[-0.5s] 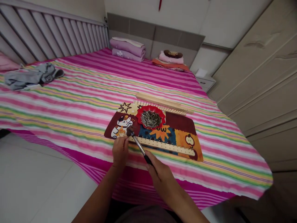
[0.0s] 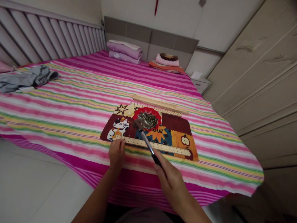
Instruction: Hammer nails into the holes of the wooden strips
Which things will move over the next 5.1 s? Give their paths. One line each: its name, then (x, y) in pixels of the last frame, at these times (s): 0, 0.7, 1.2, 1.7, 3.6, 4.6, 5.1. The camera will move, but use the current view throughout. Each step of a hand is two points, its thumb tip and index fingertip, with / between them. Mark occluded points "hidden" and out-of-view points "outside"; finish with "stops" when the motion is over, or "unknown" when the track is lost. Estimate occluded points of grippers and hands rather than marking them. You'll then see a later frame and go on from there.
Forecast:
claw hammer with black grip: (149, 146) (198, 147) (198, 146) (199, 146) (199, 147) (141, 155) (141, 153)
left hand: (123, 141)/(124, 141) (130, 128)/(130, 127) (143, 118)/(141, 120) unknown
right hand: (158, 166)/(153, 149) (199, 157)/(199, 150) (198, 158)/(199, 150) (199, 158)/(199, 151) (200, 162)/(200, 153) (151, 172)/(144, 159) (151, 170)/(144, 156)

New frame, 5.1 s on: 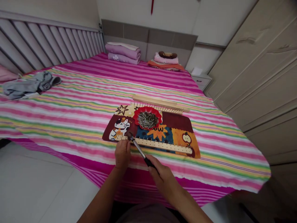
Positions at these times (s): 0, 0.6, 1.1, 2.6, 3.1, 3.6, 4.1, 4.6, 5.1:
claw hammer with black grip: (141, 151) (197, 133) (201, 141) stops
small metal nail: hidden hidden hidden hidden (145, 117) (144, 114) (139, 127) (128, 138) (129, 144)
left hand: (129, 142)/(130, 143) (129, 141)/(130, 141) (130, 137)/(129, 137) (144, 124)/(144, 123) (146, 118)/(145, 118) (144, 117)/(144, 112) (136, 128)/(137, 124) (127, 141)/(127, 137) (130, 143)/(127, 143)
right hand: (151, 167)/(144, 154) (200, 146)/(199, 138) (203, 151)/(203, 145) stops

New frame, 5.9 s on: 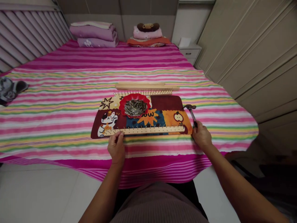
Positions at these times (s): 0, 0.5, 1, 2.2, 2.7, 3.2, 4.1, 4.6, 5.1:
claw hammer with black grip: (194, 118) (194, 117) (142, 144) (182, 114) (194, 118) stops
left hand: (122, 133)/(121, 132) (123, 132)/(123, 132) (123, 133)/(124, 133) (123, 134)/(125, 133) (124, 133)/(124, 133) (123, 134)/(124, 134) (135, 115)/(135, 115) (135, 113)/(135, 114) (132, 113)/(133, 116)
right hand: (195, 127)/(196, 121) (196, 127)/(196, 121) (152, 158)/(147, 147) (186, 128)/(185, 119) (194, 127)/(195, 122) stops

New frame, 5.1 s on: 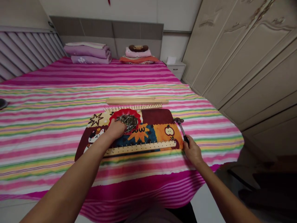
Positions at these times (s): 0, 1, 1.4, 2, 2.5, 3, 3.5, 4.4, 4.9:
small metal nail: hidden (119, 114) (113, 122) (110, 156) (113, 160) (115, 159) (111, 159) (111, 158) (116, 152)
left hand: (123, 130)/(123, 133) (119, 115)/(119, 114) (113, 125)/(111, 121) (111, 162)/(108, 156) (114, 160)/(109, 160) (116, 158)/(112, 158) (114, 159)/(108, 158) (113, 160)/(109, 158) (115, 154)/(114, 153)

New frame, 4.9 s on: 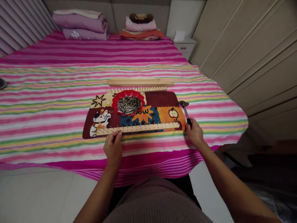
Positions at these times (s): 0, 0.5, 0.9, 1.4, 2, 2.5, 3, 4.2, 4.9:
claw hammer with black grip: (187, 114) (187, 114) (187, 114) (188, 115) (136, 143) (132, 141) (179, 108) (186, 112) (186, 112)
small metal nail: hidden hidden hidden hidden hidden hidden hidden (119, 106) (125, 130)
left hand: (120, 132)/(119, 132) (120, 131)/(120, 131) (120, 131)/(120, 132) (122, 131)/(123, 131) (122, 132)/(125, 132) (122, 132)/(125, 132) (122, 132)/(124, 131) (119, 106)/(118, 109) (124, 130)/(124, 131)
right hand: (188, 124)/(188, 118) (188, 124)/(188, 118) (187, 124)/(188, 118) (189, 124)/(189, 119) (148, 158)/(141, 146) (146, 156)/(140, 145) (183, 123)/(183, 114) (188, 121)/(188, 117) (188, 122)/(188, 117)

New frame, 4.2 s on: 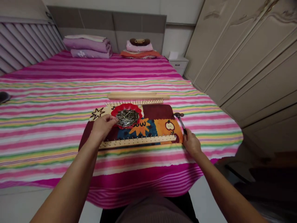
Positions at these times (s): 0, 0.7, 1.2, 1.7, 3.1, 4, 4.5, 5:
small metal nail: (117, 120) (122, 144) (123, 143) (124, 143) hidden hidden hidden hidden
left hand: (117, 121)/(116, 123) (121, 144)/(121, 145) (122, 144)/(122, 146) (124, 144)/(124, 145) (124, 145)/(124, 145) (115, 123)/(116, 124) (117, 123)/(117, 124) (122, 127)/(122, 128)

